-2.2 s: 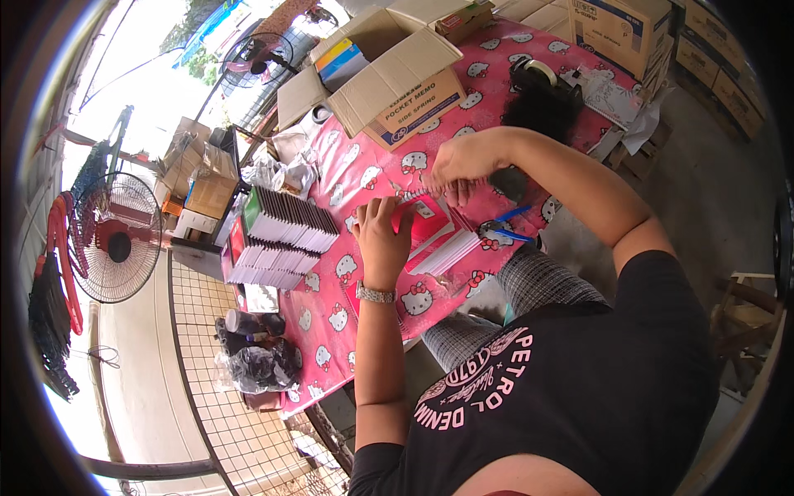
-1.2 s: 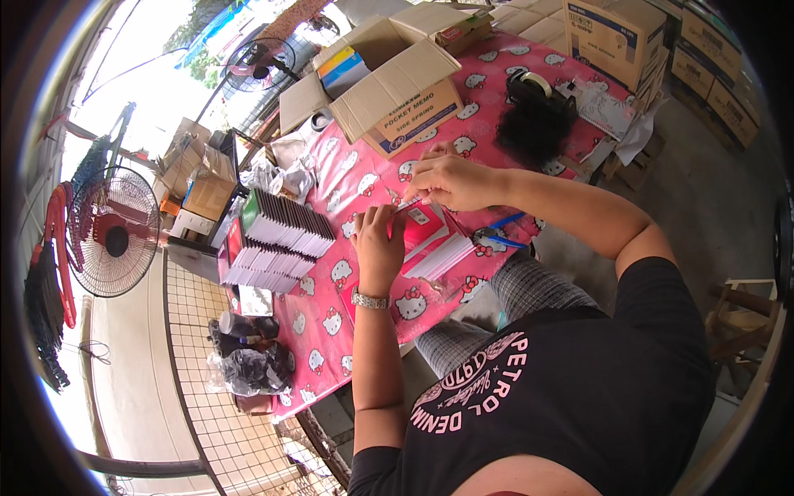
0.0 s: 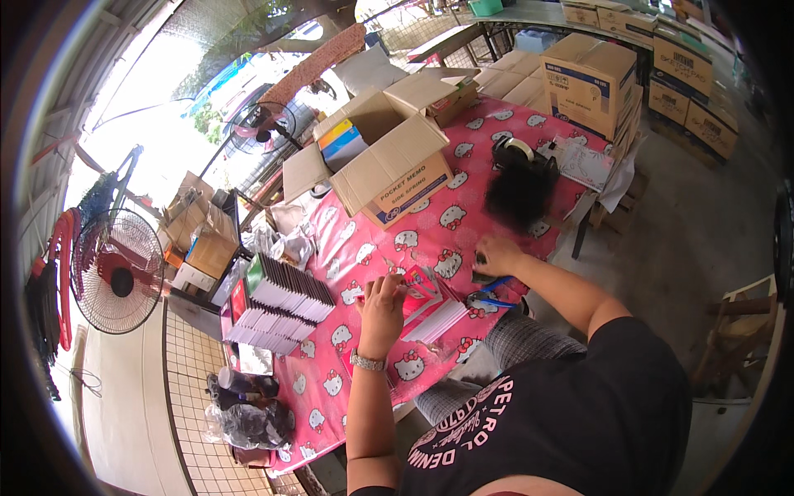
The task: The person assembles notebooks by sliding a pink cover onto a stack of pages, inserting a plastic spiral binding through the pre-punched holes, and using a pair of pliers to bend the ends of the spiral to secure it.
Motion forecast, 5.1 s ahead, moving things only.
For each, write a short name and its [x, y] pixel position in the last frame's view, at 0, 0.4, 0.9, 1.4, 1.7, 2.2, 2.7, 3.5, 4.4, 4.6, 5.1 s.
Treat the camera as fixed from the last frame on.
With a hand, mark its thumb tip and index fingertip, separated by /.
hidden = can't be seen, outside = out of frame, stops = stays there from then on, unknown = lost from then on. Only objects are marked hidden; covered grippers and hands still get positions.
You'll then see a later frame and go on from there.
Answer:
pink notebook: [413, 296] [411, 297] [409, 298] [408, 301] [406, 301] [411, 289] [403, 289] [398, 279] [345, 361] [352, 368] [352, 368]
pink notebook: hidden hidden hidden hidden hidden [425, 307] [425, 307] [425, 307] [425, 307] [425, 307] [409, 291]
dark green rubber pad: [483, 268] [448, 249] [406, 262] [397, 266] [396, 268] [432, 216] [471, 244] stops
blue-handled pliers: [489, 294] [489, 294] [489, 294] [489, 294] [489, 294] [489, 294] [498, 295] [395, 308] [468, 277] [484, 292] [484, 292]
black spiral coil: [407, 274] [406, 276] [405, 279] [401, 284] [399, 281] [399, 264] [394, 266] [395, 262] [334, 362] hidden hidden
left hand: [405, 289]/[402, 279] [410, 292]/[402, 283] [409, 288]/[393, 279] [391, 291]/[383, 278] [385, 292]/[378, 280] [383, 282]/[377, 276] [376, 283]/[370, 279] [379, 293]/[379, 287] [340, 374]/[336, 378] [353, 390]/[344, 394] [425, 311]/[419, 298]
right hand: [480, 270]/[481, 255] [447, 261]/[443, 254] [402, 267]/[402, 267] [387, 264]/[387, 270] [389, 276]/[386, 274] [428, 233]/[437, 221] [502, 305]/[500, 273] [414, 318]/[401, 284] [473, 288]/[471, 264] [484, 277]/[485, 264] [495, 222]/[489, 211]

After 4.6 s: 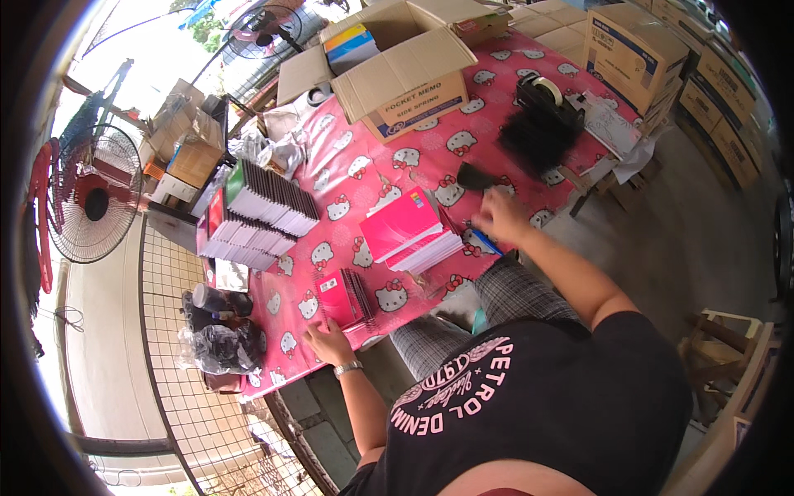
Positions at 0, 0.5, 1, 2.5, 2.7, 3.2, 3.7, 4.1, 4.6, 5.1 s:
pink notebook: [399, 224] [406, 216] [408, 217] [410, 225] [413, 224] [414, 222] [405, 224] [411, 209] [402, 209] [396, 193]
dark green rubber pad: [475, 177] [475, 177] hidden [420, 187] [426, 184] [427, 176] [400, 176] [459, 162] [470, 180] [470, 180]
blue-handled pliers: [481, 236] [481, 236] [481, 236] [481, 236] [481, 236] [481, 236] [481, 236] [481, 236] [469, 218] [399, 238]
black spiral coil: hidden hidden [409, 189] [411, 207] [413, 204] [412, 200] [399, 200] [405, 179] [390, 184] [387, 186]
left hand: [328, 317]/[318, 321] [418, 241]/[414, 226] [388, 208]/[387, 195] [412, 213]/[396, 202] [417, 213]/[399, 198] [411, 211]/[395, 197] [384, 210]/[376, 196] [381, 201]/[373, 190] [370, 207]/[371, 202] [372, 223]/[368, 214]
right hand: [484, 214]/[487, 200] [505, 158]/[501, 146] [433, 186]/[422, 178] [438, 184]/[423, 177] [441, 189]/[426, 182] [436, 182]/[426, 179] [415, 182]/[400, 175] [456, 182]/[454, 169] [466, 237]/[469, 201] [407, 253]/[396, 217]

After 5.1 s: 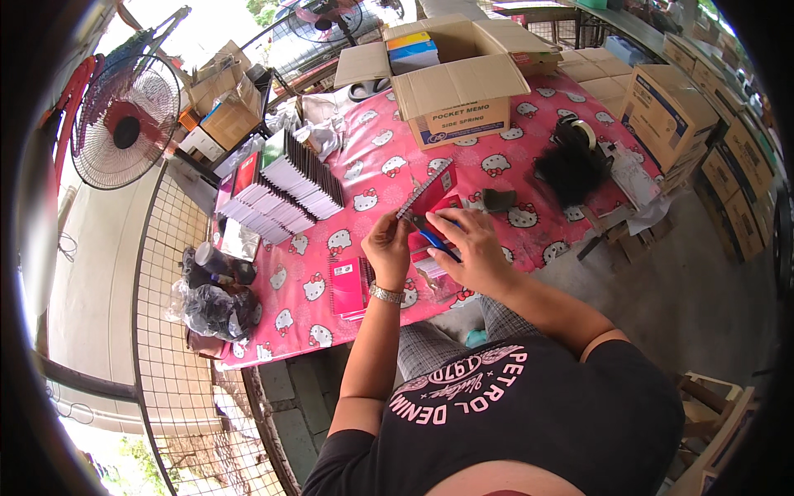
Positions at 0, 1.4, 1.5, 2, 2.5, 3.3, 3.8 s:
pink notebook: [432, 195] [352, 276] stops
pink notebook: [447, 208] [435, 219] [440, 217] [444, 221] [450, 220] [450, 222] [443, 226]
dark green rubber pad: [499, 200] [499, 200] [499, 200] hidden hidden [490, 198] [463, 192]
blue-handled pliers: [432, 234] [512, 250] stops
black spiral coil: hidden hidden [541, 169] [447, 195] [449, 198] [443, 201] [441, 209]
left hand: [402, 218]/[401, 210] [445, 247]/[448, 231] [444, 245]/[448, 231] [428, 206]/[430, 197] [444, 209]/[439, 198] [445, 219]/[437, 206] [430, 218]/[423, 201]
right hand: [435, 252]/[432, 215] [536, 181]/[537, 179] [538, 176]/[538, 172] [472, 199]/[460, 186] [467, 205]/[455, 192] [480, 205]/[484, 186] [479, 194]/[453, 186]

